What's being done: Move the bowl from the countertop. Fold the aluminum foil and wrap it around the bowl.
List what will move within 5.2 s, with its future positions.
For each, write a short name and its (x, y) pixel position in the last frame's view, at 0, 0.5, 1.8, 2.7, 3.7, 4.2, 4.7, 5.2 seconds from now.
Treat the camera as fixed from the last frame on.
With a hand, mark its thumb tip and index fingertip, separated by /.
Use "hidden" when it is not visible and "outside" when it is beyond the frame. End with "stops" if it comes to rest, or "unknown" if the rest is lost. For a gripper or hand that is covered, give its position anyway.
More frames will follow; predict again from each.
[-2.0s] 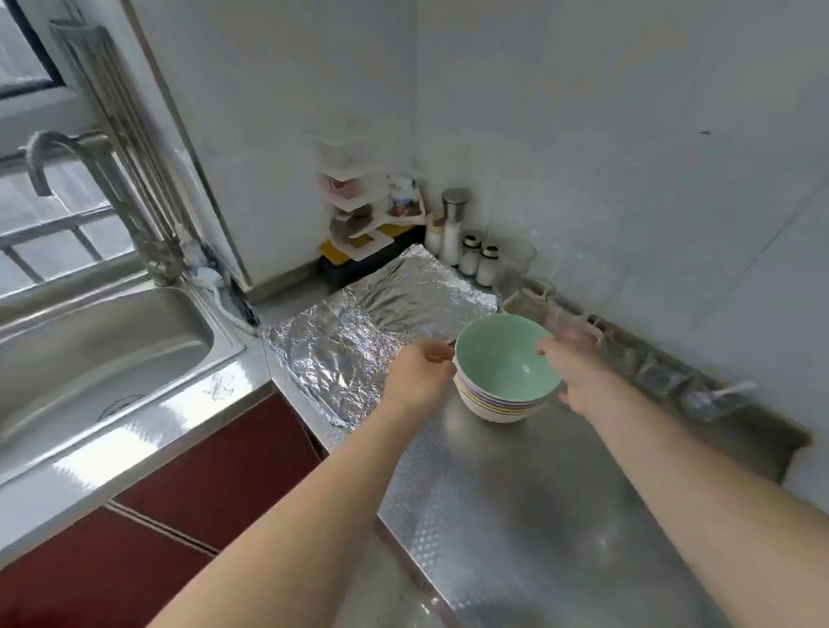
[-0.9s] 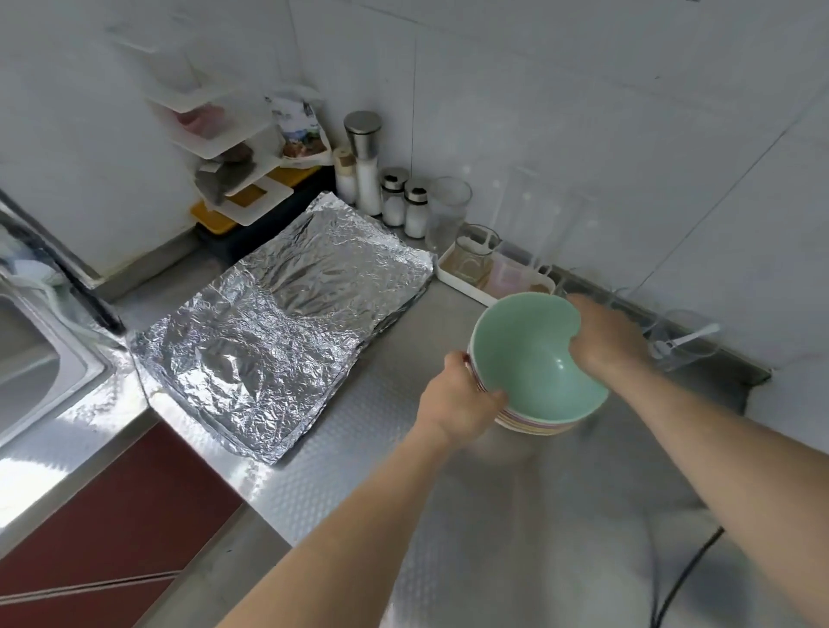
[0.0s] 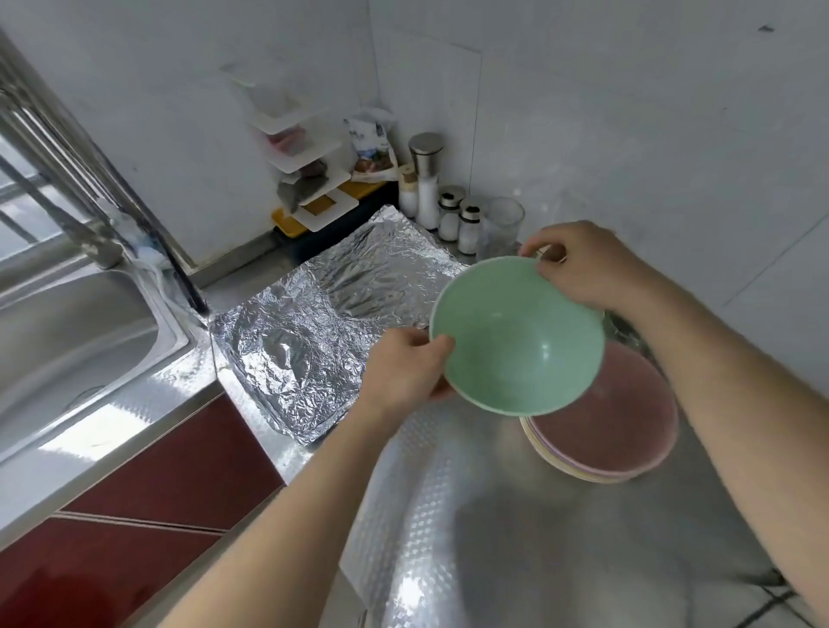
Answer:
green bowl: (517, 335) (415, 391) (448, 423) stops
aluminum foil sheet: (337, 317) (337, 317) (343, 317) (357, 333) (297, 308) (328, 350) (319, 348) (329, 360)
pile of aluminum foil sheets: (337, 317) (337, 317) (341, 317) (356, 332) (297, 308) (330, 351) (320, 349) (328, 360)
left hand: (447, 343)/(451, 363) (388, 433)/(374, 418) (305, 338)/(304, 312) (302, 298)/(294, 297) (354, 362)/(359, 367) (302, 383)/(303, 323) (339, 373)/(347, 333) (296, 290)/(292, 274)
right hand: (538, 260)/(518, 254) (452, 368)/(446, 333) (400, 324)/(402, 320) (431, 313)/(429, 299) (259, 259)/(216, 243) (376, 332)/(393, 287) (429, 315)/(439, 289) (425, 311)/(448, 292)

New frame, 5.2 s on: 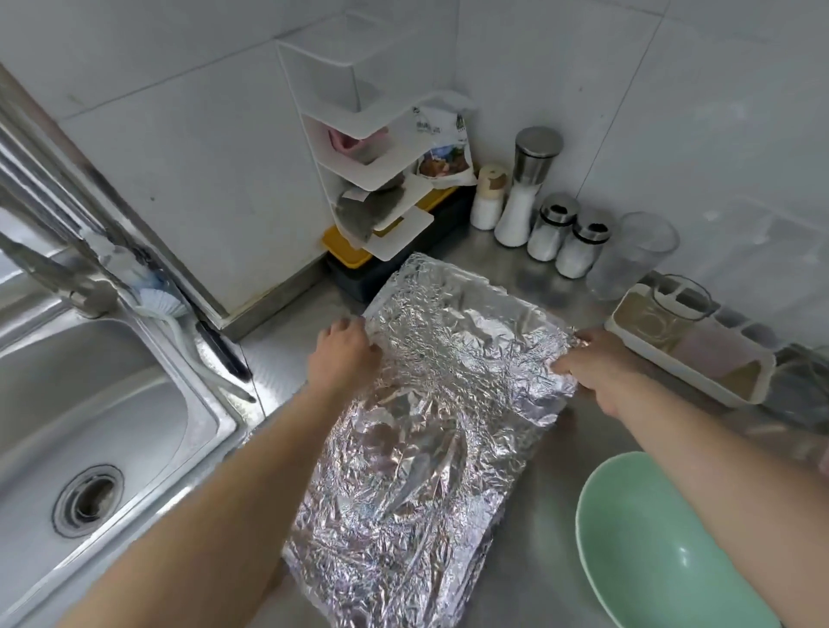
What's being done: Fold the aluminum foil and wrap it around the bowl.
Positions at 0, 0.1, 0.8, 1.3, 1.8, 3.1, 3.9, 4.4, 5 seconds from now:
aluminum foil sheet: (425, 434) (422, 433) (455, 437) (458, 441) (435, 373) (460, 437) (376, 506) (343, 487) (353, 431)
pile of aluminum foil sheets: (425, 434) (422, 432) (456, 437) (488, 499) stops
left hand: (374, 345)/(362, 320) (371, 340)/(362, 332) (393, 347)/(381, 330) (430, 319)/(382, 281) (304, 253)/(309, 283) (396, 623)/(379, 523) (229, 557)/(209, 553) (214, 613)/(216, 609) (242, 521)/(226, 544)
right hand: (553, 367)/(571, 336) (557, 366)/(575, 336) (586, 333)/(590, 306) (619, 346)/(615, 304) (529, 306)/(534, 303) (439, 522)/(377, 502) (520, 404)/(482, 397) (493, 542)/(434, 522) (466, 495)/(478, 526)

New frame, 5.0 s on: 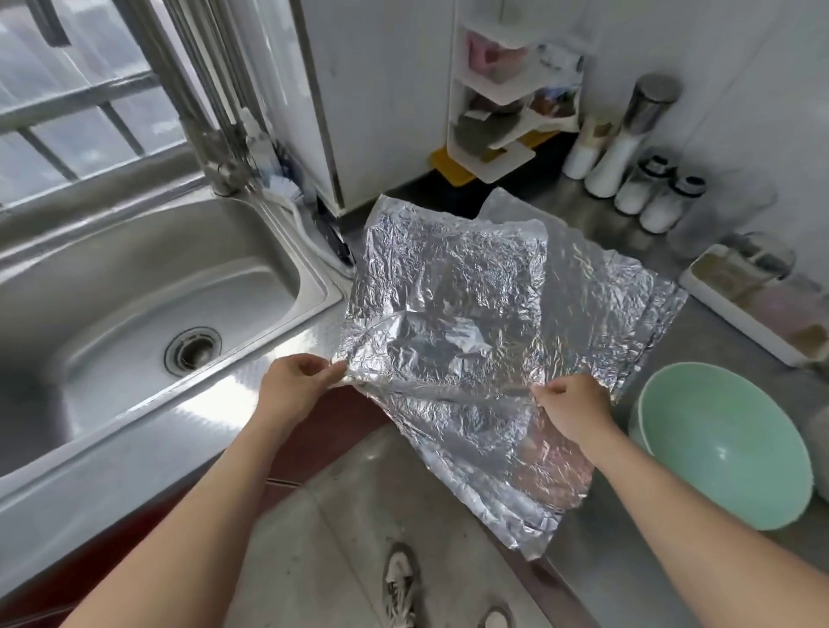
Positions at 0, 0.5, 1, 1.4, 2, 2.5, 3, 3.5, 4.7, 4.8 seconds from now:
aluminum foil sheet: (447, 311) (456, 304) (457, 304) (462, 302) (472, 299) (469, 304) (473, 297) (464, 294) (673, 354) (692, 375)
left hand: (348, 362)/(332, 378) (364, 370)/(356, 387) (366, 361)/(352, 385) (381, 359)/(356, 374) (379, 358)/(378, 340) (479, 367)/(466, 326) (463, 394)/(485, 350) (418, 392)/(360, 389) (547, 372)/(521, 395) (566, 399)/(560, 410)
right hand: (534, 382)/(539, 410) (549, 371)/(553, 397) (549, 376)/(557, 398) (570, 365)/(569, 366) (470, 378)/(495, 335) (530, 358)/(562, 329) (526, 354)/(556, 317) (500, 383)/(496, 370) outside/(816, 211) outside/(823, 205)

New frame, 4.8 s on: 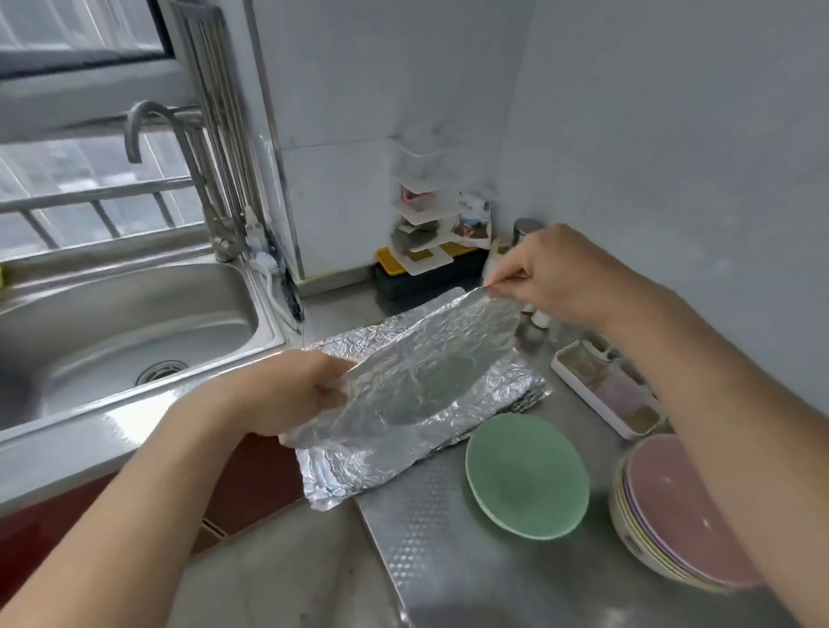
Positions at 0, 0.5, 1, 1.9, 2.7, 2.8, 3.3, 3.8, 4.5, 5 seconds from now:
green bowl: (527, 475) (527, 475) (525, 464) (474, 501) hidden hidden hidden hidden hidden hidden
aluminum foil sheet: (414, 369) (421, 398) (362, 279) (453, 416) (461, 462) (465, 461) (464, 465) (465, 463) (470, 456) (483, 461)
left hand: (350, 380)/(348, 387) (402, 341)/(406, 355) (341, 362)/(337, 338) (421, 465)/(426, 433) (392, 501)/(375, 425) (445, 495)/(452, 444) (475, 524)/(473, 512) (482, 523)/(476, 510) (468, 520)/(463, 508) (490, 528)/(486, 527)
right hand: (484, 289)/(473, 283) (435, 283)/(429, 268) (474, 519)/(485, 488) (531, 476)/(543, 454) (542, 500)/(578, 479) (544, 478)/(575, 475) (533, 477)/(558, 450) (557, 473)/(575, 441) (500, 514)/(496, 519) (528, 518)/(515, 521)

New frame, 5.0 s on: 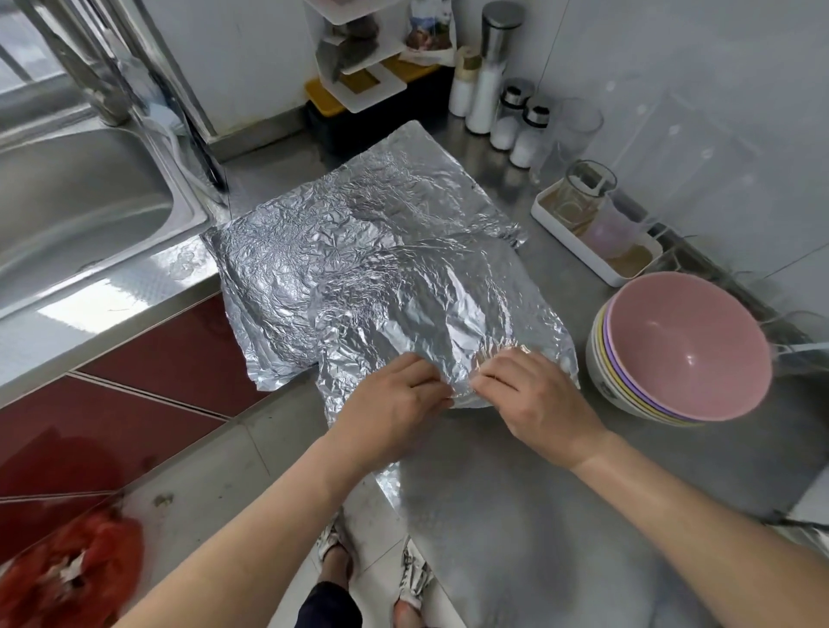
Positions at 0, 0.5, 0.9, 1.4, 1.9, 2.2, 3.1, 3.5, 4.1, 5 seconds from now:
aluminum foil sheet: (440, 326) (445, 323) (431, 328) (433, 333) (429, 339) (435, 336) (428, 332) (419, 339) (420, 340) (427, 339)
left hand: (449, 394)/(445, 393) (450, 386)/(445, 375) (467, 381)/(455, 389) (476, 398)/(465, 382) (456, 391)/(446, 392) (466, 391)/(460, 387) (456, 394)/(449, 390) (481, 388)/(464, 396) (462, 392)/(453, 387) (465, 392)/(456, 388)
right hand: (492, 379)/(478, 383) (469, 395)/(465, 381) (481, 384)/(474, 381) (477, 394)/(473, 387) (501, 382)/(492, 392) (505, 379)/(491, 369) (458, 400)/(462, 394) (506, 383)/(491, 388) (485, 374)/(480, 369) (512, 380)/(491, 379)

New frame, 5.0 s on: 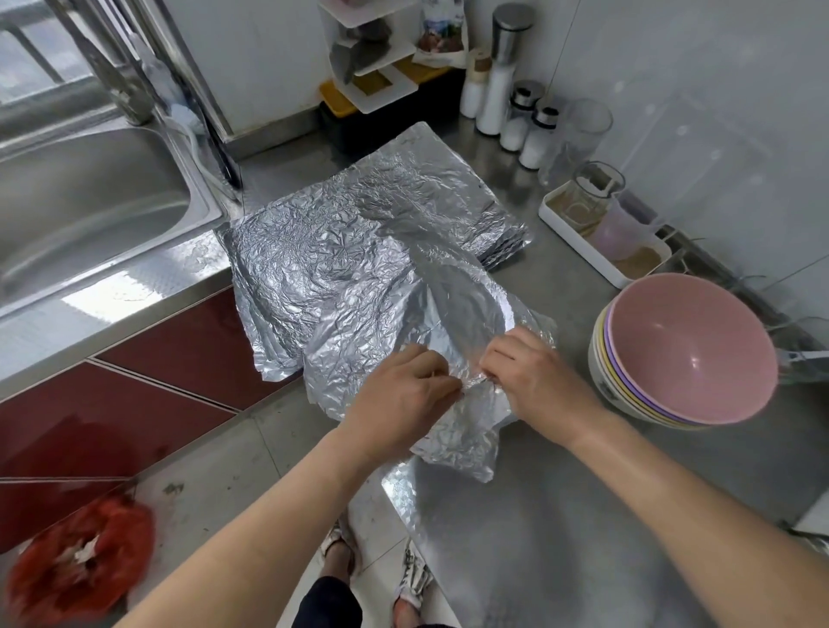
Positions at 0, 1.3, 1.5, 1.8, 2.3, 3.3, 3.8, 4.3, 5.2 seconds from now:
aluminum foil sheet: (427, 334) (442, 334) (432, 336) (428, 343) (431, 339) (448, 334) (456, 334) (458, 335) (448, 332)
left hand: (462, 387)/(455, 384) (466, 383)/(456, 383) (474, 383)/(459, 385) (467, 363)/(464, 309) (458, 391)/(461, 365) (469, 390)/(469, 376) (465, 388)/(470, 371) (462, 385)/(459, 378) (465, 385)/(459, 379)
right hand: (511, 377)/(490, 375) (508, 385)/(487, 378) (515, 370)/(496, 373) (521, 355)/(500, 356) (475, 377)/(470, 370) (491, 384)/(484, 377) (525, 365)/(501, 363) (480, 388)/(481, 382) (496, 366)/(490, 364)

